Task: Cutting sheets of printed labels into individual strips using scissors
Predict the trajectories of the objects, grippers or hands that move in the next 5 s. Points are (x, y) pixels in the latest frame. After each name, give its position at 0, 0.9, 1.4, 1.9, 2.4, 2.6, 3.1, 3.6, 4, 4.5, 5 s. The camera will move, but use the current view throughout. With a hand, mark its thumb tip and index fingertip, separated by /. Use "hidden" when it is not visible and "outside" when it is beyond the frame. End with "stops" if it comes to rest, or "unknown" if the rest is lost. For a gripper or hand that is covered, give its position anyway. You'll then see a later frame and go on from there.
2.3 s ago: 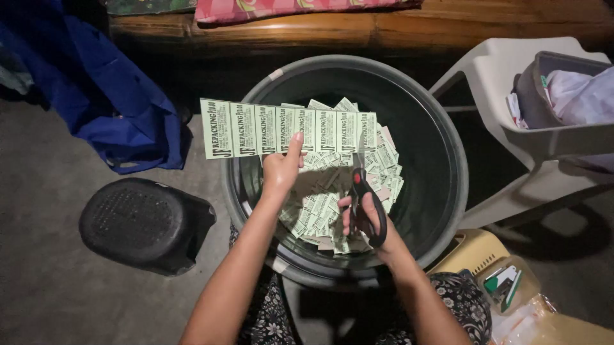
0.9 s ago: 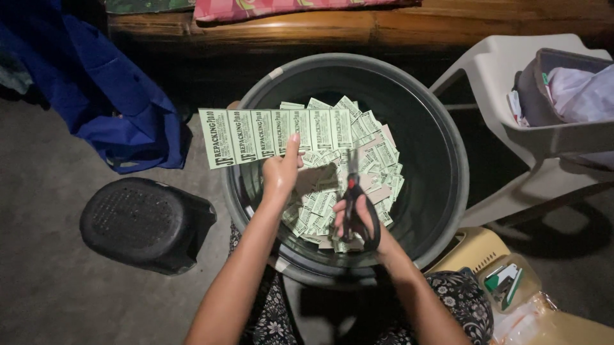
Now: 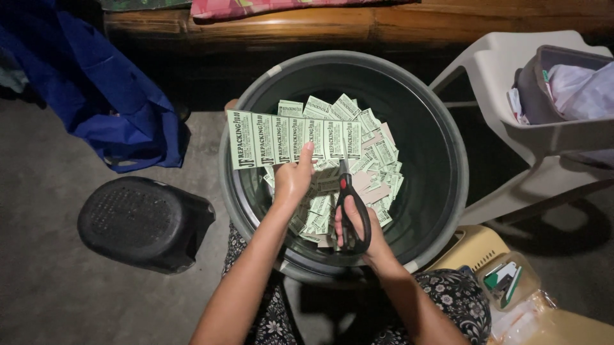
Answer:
black scissors with red pivot: (346, 192) (342, 195) (344, 193) (344, 192) (352, 187) (361, 182) (343, 192) (342, 193) (346, 191) (354, 186) (336, 196)
green printed label sheet: (294, 140) (278, 133) (297, 143) (297, 143) (297, 151) (300, 145) (284, 134) (304, 143) (311, 152) (298, 144) (308, 145)
left hand: (314, 142)/(321, 179) (311, 137)/(317, 170) (328, 148)/(331, 181) (332, 152)/(333, 181) (338, 170)/(334, 194) (306, 138)/(299, 142) (290, 134)/(300, 163) (310, 141)/(317, 170) (318, 162)/(316, 174) (311, 146)/(319, 171) (325, 147)/(332, 175)
right hand: (348, 196)/(334, 219) (348, 204)/(325, 216) (351, 201)/(325, 215) (345, 199)/(331, 219) (353, 188)/(337, 210) (359, 186)/(346, 209) (348, 201)/(324, 214) (342, 202)/(330, 222) (346, 197)/(334, 219) (352, 193)/(338, 210) (343, 204)/(321, 218)

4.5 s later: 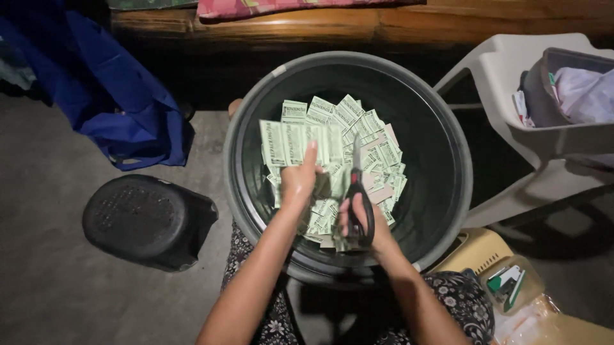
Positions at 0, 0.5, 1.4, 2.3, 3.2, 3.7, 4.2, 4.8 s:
black scissors with red pivot: (356, 187) (338, 196) (349, 194) (341, 196) (356, 188) (337, 198) (339, 198) (346, 197)
green printed label sheet: (301, 144) (311, 145) (320, 161) (326, 144) (332, 158) (326, 141) (331, 147) (334, 165)
left hand: (314, 146)/(322, 171) (328, 147)/(334, 175) (341, 171)/(337, 185) (321, 144)/(322, 155) (332, 159)/(332, 168) (319, 147)/(323, 156) (324, 152)/(323, 164) (339, 173)/(337, 178)
right hand: (354, 194)/(340, 211) (345, 205)/(323, 218) (349, 196)/(334, 217) (345, 203)/(325, 219) (354, 192)/(341, 213) (340, 208)/(320, 217) (338, 206)/(329, 228) (344, 200)/(332, 218)

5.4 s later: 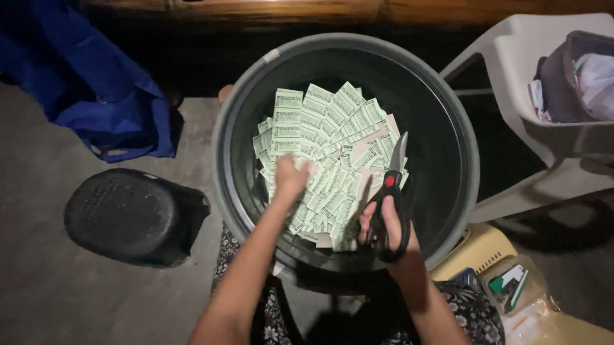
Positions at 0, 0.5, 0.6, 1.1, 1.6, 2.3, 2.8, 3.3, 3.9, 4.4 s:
black scissors with red pivot: (390, 189) (397, 185) (403, 184) (436, 172) (442, 198) (345, 198) (351, 194) (354, 192) (340, 196) (341, 197)
green printed label sheet: (286, 140) (326, 140) (324, 128) (370, 188) (361, 237) (250, 149) (272, 152) (275, 159) (254, 156) (276, 158)
left hand: (312, 163)/(295, 156) (306, 161)/(303, 162) (303, 148)/(305, 154) (339, 189)/(341, 178) (362, 208)/(355, 186) (300, 128)/(303, 168) (313, 144)/(314, 176) (330, 161)/(317, 182) (328, 138)/(308, 170) (328, 145)/(327, 186)
right hand: (388, 197)/(364, 216) (388, 199)/(369, 217) (391, 197)/(376, 230) (401, 177)/(403, 179) (397, 188)/(410, 193) (348, 209)/(327, 217) (350, 204)/(338, 223) (356, 197)/(341, 221) (346, 209)/(323, 217) (347, 207)/(321, 218)

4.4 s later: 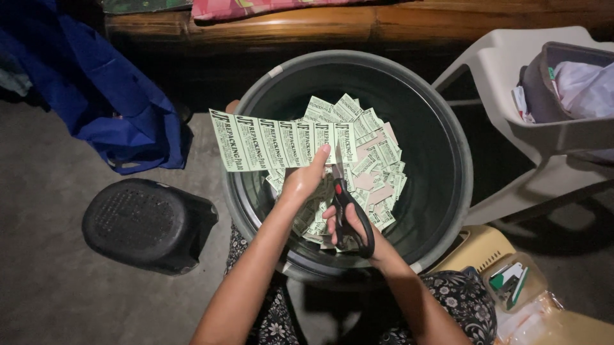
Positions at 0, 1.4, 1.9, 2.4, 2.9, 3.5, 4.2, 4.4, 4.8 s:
black scissors with red pivot: (342, 196) (357, 185) (338, 194) (341, 195) (346, 193) (338, 198) (339, 198) (342, 194) (344, 194)
green printed label sheet: (285, 144) (288, 143) (287, 137) (300, 144) (304, 151) (285, 137) (303, 143) (302, 140) (311, 152)
left hand: (329, 145)/(328, 185) (300, 151)/(298, 163) (304, 138)/(303, 160) (319, 139)/(314, 170) (323, 160)/(311, 167) (313, 132)/(321, 167) (330, 143)/(333, 175) (328, 149)/(320, 160) (321, 155)/(321, 181)
right hand: (347, 204)/(324, 216) (354, 188)/(343, 209) (343, 203)/(319, 216) (341, 204)/(327, 224) (347, 198)/(334, 221) (346, 207)/(320, 221) (342, 205)/(325, 224) (343, 202)/(332, 225) (344, 200)/(332, 223)

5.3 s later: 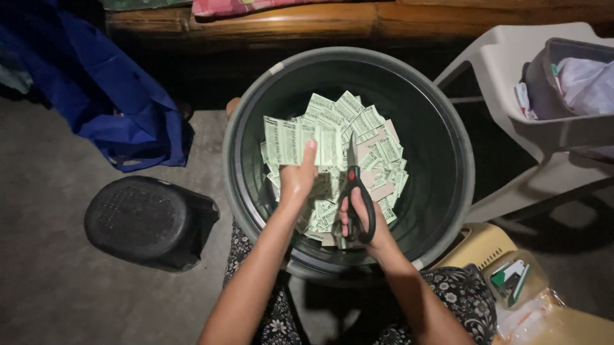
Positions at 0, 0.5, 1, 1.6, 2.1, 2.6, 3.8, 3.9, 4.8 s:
black scissors with red pivot: (354, 183) (336, 196) (338, 196) (342, 191) (345, 190) (351, 187) (336, 196) (337, 194) (353, 187)
green printed label sheet: (303, 143) (296, 136) (311, 142) (311, 141) (320, 146) (322, 156) (319, 143) (320, 141) (332, 157)
left hand: (313, 143)/(309, 150) (310, 137)/(312, 160) (322, 141)/(330, 179) (325, 143)/(314, 166) (311, 151)/(296, 158) (323, 156)/(308, 169) (321, 145)/(318, 157) (325, 143)/(326, 156) (319, 150)/(327, 160)
right hand: (355, 188)/(341, 209) (342, 205)/(320, 218) (342, 203)/(321, 217) (344, 198)/(333, 221) (346, 196)/(331, 218) (350, 190)/(336, 213) (339, 205)/(325, 225) (338, 203)/(328, 225) (352, 191)/(340, 214)

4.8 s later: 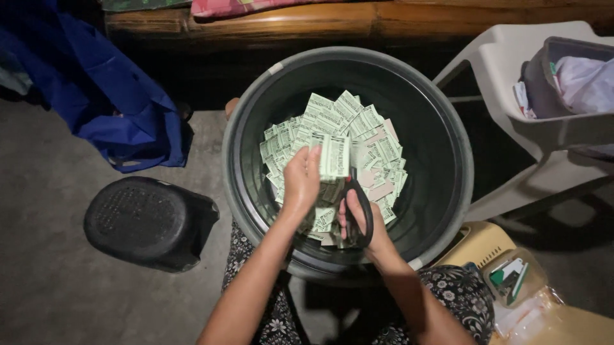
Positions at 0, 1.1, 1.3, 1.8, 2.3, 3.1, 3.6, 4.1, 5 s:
black scissors with red pivot: (352, 186) (335, 196) (342, 193) (364, 182) (411, 172) (398, 175) (361, 190) (360, 187) (359, 185)
green printed label sheet: (331, 156) (328, 144) (335, 156) (335, 166) hidden hidden hidden hidden hidden
green printed label sheet: (282, 158) (282, 158) (282, 158) (282, 158) (289, 153) (287, 93) (270, 130) (285, 135) (297, 147)
left hand: (317, 149)/(326, 159) (318, 141)/(316, 160) (330, 152)/(331, 170) (335, 161)/(336, 180) (306, 155)/(293, 146) (299, 106)/(286, 102) (281, 133)/(291, 147) (290, 140)/(307, 167) (296, 150)/(310, 183)
right hand: (350, 190)/(339, 213) (337, 205)/(327, 226) (343, 200)/(329, 222) (361, 187)/(346, 209) (405, 184)/(383, 215) (387, 189)/(370, 202) (362, 200)/(345, 213) (365, 194)/(343, 207) (359, 191)/(348, 214)

